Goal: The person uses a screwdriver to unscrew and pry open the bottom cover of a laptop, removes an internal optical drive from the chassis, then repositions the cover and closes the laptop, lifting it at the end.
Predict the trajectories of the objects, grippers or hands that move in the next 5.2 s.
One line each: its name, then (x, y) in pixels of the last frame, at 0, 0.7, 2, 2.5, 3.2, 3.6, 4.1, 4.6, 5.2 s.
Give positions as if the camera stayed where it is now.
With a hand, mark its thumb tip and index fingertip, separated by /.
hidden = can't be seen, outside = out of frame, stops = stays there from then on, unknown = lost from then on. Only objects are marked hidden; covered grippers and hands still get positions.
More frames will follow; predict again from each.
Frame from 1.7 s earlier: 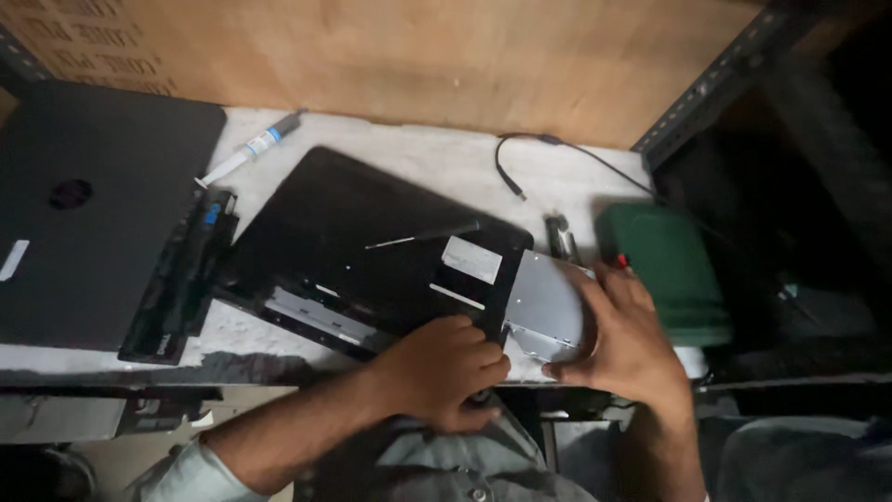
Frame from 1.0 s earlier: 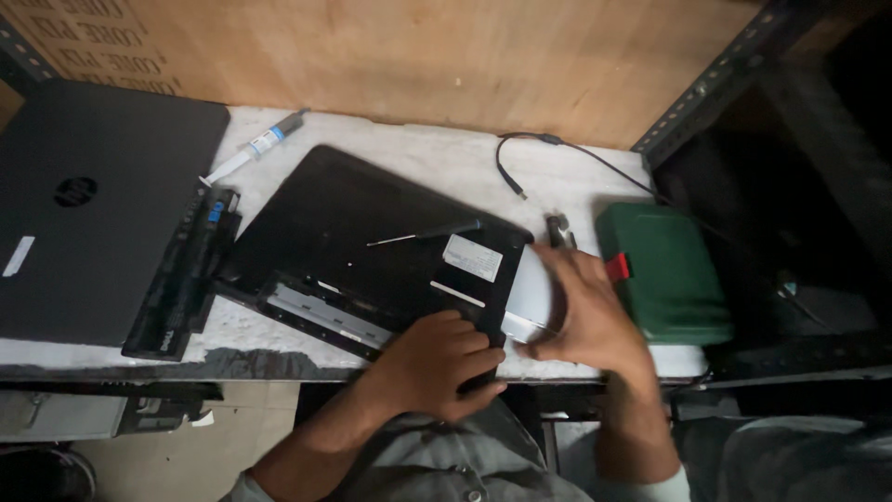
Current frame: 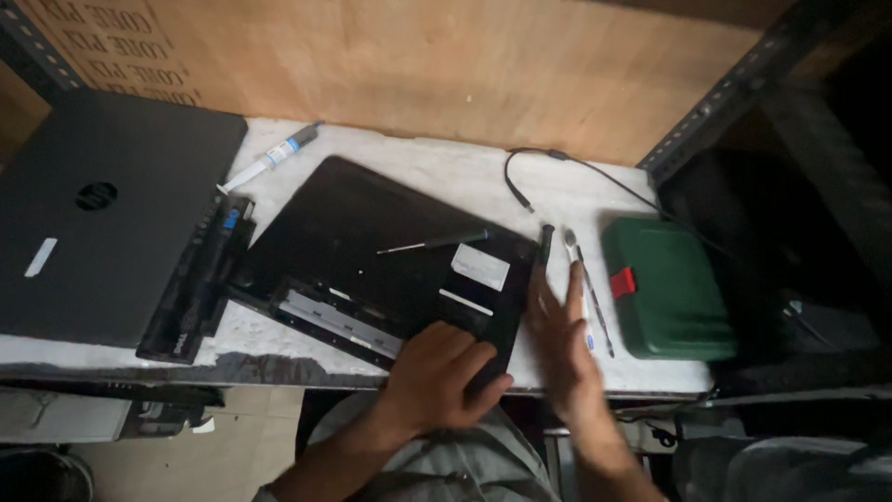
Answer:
glossy black Dell laptop: (387, 265) (392, 279) (440, 246) (432, 247) stops
black precision screwdriver with teal cap: (442, 243) (442, 243) (442, 243) (442, 243) (460, 202) (449, 196) (496, 178) (466, 190) (471, 189)
left hand: (507, 378)/(488, 358) (348, 225)/(323, 210) (372, 164)/(377, 144) (372, 191)/(378, 164) (383, 194)/(398, 184) (387, 190)/(398, 188) (394, 186)/(403, 191) (403, 181)/(406, 179) (396, 174)/(400, 173)
right hand: (586, 320)/(566, 265) (471, 425)/(530, 307) (553, 326)/(577, 276) (557, 287)/(569, 240) (496, 225)/(470, 196) (492, 225)/(451, 195) (499, 187)/(493, 173) (473, 210)/(469, 180) (478, 205)/(471, 182)

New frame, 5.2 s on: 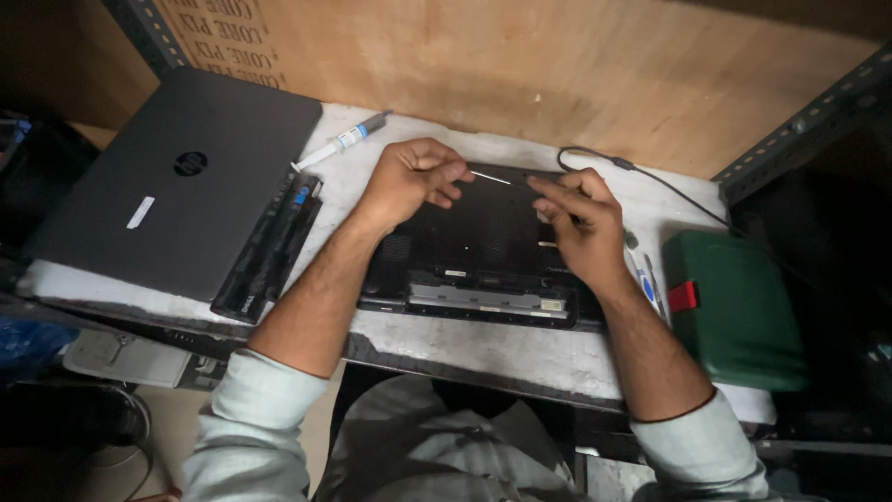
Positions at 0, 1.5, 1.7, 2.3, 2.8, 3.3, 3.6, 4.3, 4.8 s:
black precision screwdriver with teal cap: (532, 187) (539, 190) (548, 190) (566, 217) (548, 244) (539, 246) (532, 248) (528, 255) (529, 246)
left hand: (458, 165)/(461, 166) (464, 176)/(468, 177) (470, 192)/(475, 184) (450, 183)/(444, 187) stops
right hand: (538, 204)/(534, 180) (553, 199)/(563, 175) (564, 186)/(576, 164) (574, 194)/(600, 165) (543, 227)/(555, 195) (534, 234)/(544, 196) (523, 256)/(523, 206) (524, 272)/(522, 225) (525, 270)/(532, 220)

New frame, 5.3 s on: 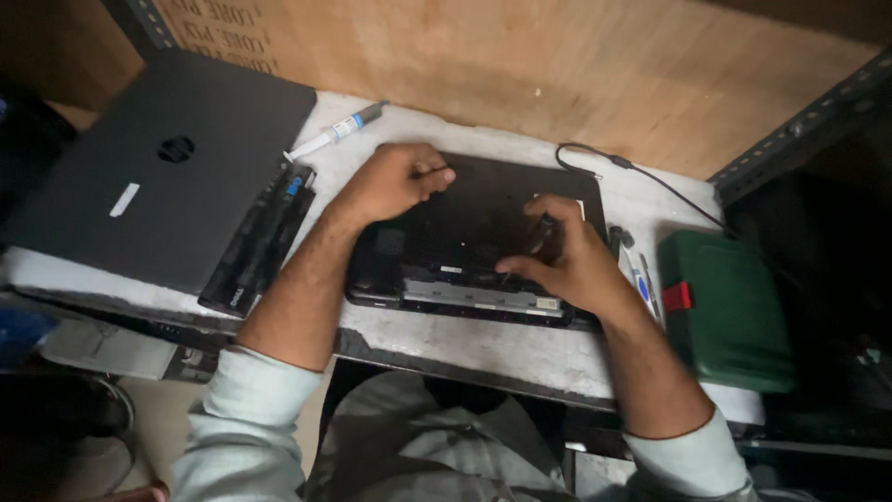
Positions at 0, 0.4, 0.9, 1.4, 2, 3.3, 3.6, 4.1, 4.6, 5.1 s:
black precision screwdriver with teal cap: (531, 244) (534, 242) (541, 236) (542, 234) (644, 182) (609, 251) stops
long black laptop battery: (259, 238) (259, 238) (259, 238) (259, 238) (259, 238) (304, 242) (333, 240) (523, 328) (508, 310) (506, 313)
left hand: (449, 177)/(439, 178) (450, 178)/(440, 177) (451, 179)/(441, 176) (451, 177)/(439, 175) (348, 121)/(329, 108) (294, 268)/(254, 244) (306, 263)/(286, 224) (508, 350)/(477, 273) (497, 333)/(484, 269) (503, 338)/(492, 271)
right hand: (514, 268)/(537, 209) (521, 266)/(532, 208) (527, 257)/(546, 191) (528, 256)/(548, 188) (637, 194)/(660, 148) (690, 158)/(697, 152) (689, 161)/(683, 164) (672, 163)/(666, 166) (664, 166)/(657, 169) (658, 168)/(651, 172)

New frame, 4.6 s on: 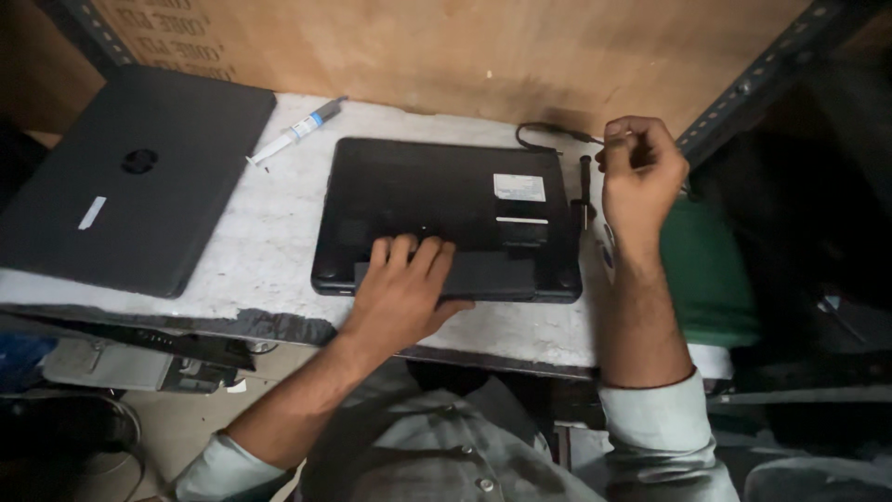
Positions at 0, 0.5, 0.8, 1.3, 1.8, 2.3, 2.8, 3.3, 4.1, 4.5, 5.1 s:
long black laptop battery: (449, 275) (450, 279) (448, 280) (444, 275) (429, 272) (419, 278) (419, 278) (419, 278) (419, 278) (419, 278) (437, 286)
left hand: (465, 308)/(446, 245) (472, 313)/(455, 247) (473, 312)/(455, 244) (416, 308)/(384, 204) (403, 304)/(357, 202) (381, 307)/(354, 202) (393, 301)/(358, 212) (425, 306)/(386, 214) (529, 314)/(539, 233) (394, 130)/(365, 114) (367, 121)/(336, 126)
right hand: (616, 127)/(611, 130) (611, 130)/(606, 134) (606, 135)/(598, 135) (517, 318)/(478, 209) (513, 308)/(478, 209) (510, 311)/(538, 234) (520, 303)/(575, 245) (503, 307)/(572, 248) (534, 172)/(562, 184) (536, 172)/(566, 178) (547, 156)/(576, 174)

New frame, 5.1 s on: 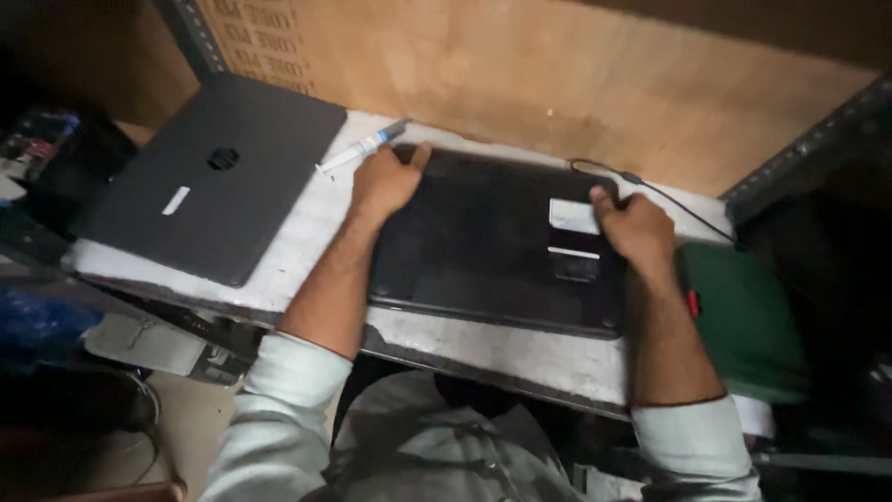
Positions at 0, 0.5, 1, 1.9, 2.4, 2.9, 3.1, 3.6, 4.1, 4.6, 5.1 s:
glossy black Dell laptop: (502, 241) (509, 176) (509, 204) (535, 196) (562, 239) (566, 233) (567, 231) (572, 230) (576, 250) (577, 252) (684, 335)
long black laptop battery: (495, 303) (497, 235) hidden hidden hidden hidden hidden hidden hidden hidden hidden
matte dark grey HP laptop: (219, 170) (219, 170) (219, 170) (219, 170) (219, 170) (225, 167) (226, 167) (227, 157) (231, 143) (246, 135) (404, 204)
left hand: (429, 142)/(396, 143) (387, 109)/(358, 110) (365, 173)/(361, 152) (448, 223)/(421, 196) (517, 342)/(488, 267) (149, 234)/(173, 269) (171, 232)/(183, 270) (173, 234)/(173, 254) (203, 187)/(210, 181) (188, 222)/(193, 195) (309, 250)/(326, 230)
right hand: (594, 192)/(621, 212) (665, 179)/(685, 170) (664, 230)/(711, 177) (549, 238)/(623, 198) (550, 250)/(595, 223) (548, 257)/(595, 220) (547, 255)/(595, 216) (557, 247)/(600, 219) (582, 265)/(617, 230) (646, 228)/(646, 244) (810, 340)/(857, 322)

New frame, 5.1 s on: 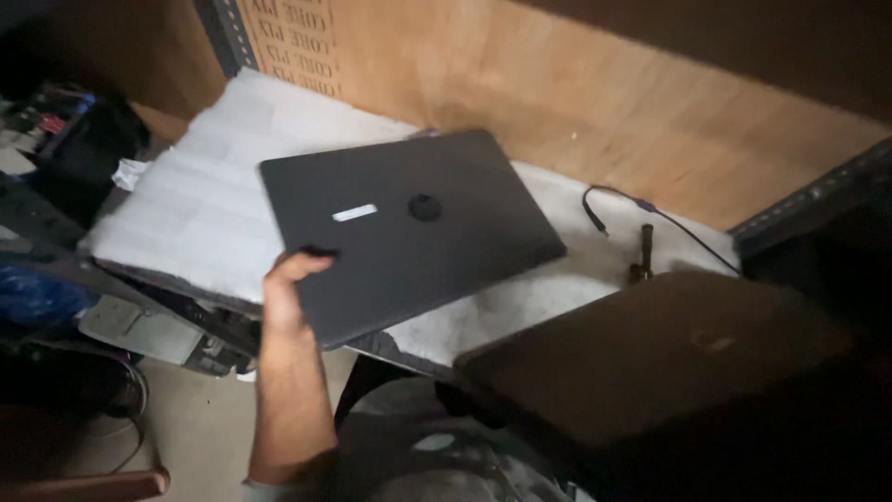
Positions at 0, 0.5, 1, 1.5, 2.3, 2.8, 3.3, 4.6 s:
glossy black Dell laptop: (669, 370) (744, 387) (657, 350) (473, 333) (209, 195) (212, 181) (221, 169) (234, 178)
matte dark grey HP laptop: (413, 223) (476, 263) (490, 264) (497, 270) stops
left hand: (317, 261)/(334, 242) (390, 246)/(406, 249) (441, 228)/(409, 230) (336, 351)/(353, 340) (10, 234)/(70, 231) (197, 247)/(238, 233) (212, 233)/(237, 231) (355, 316)/(339, 276)
right hand: (786, 386)/(830, 372) (838, 380)/(869, 364) (800, 370)/(805, 336) (577, 295)/(593, 271) (290, 209)/(247, 188) (349, 164)/(324, 106) (377, 190)/(366, 178) (535, 356)/(556, 321)

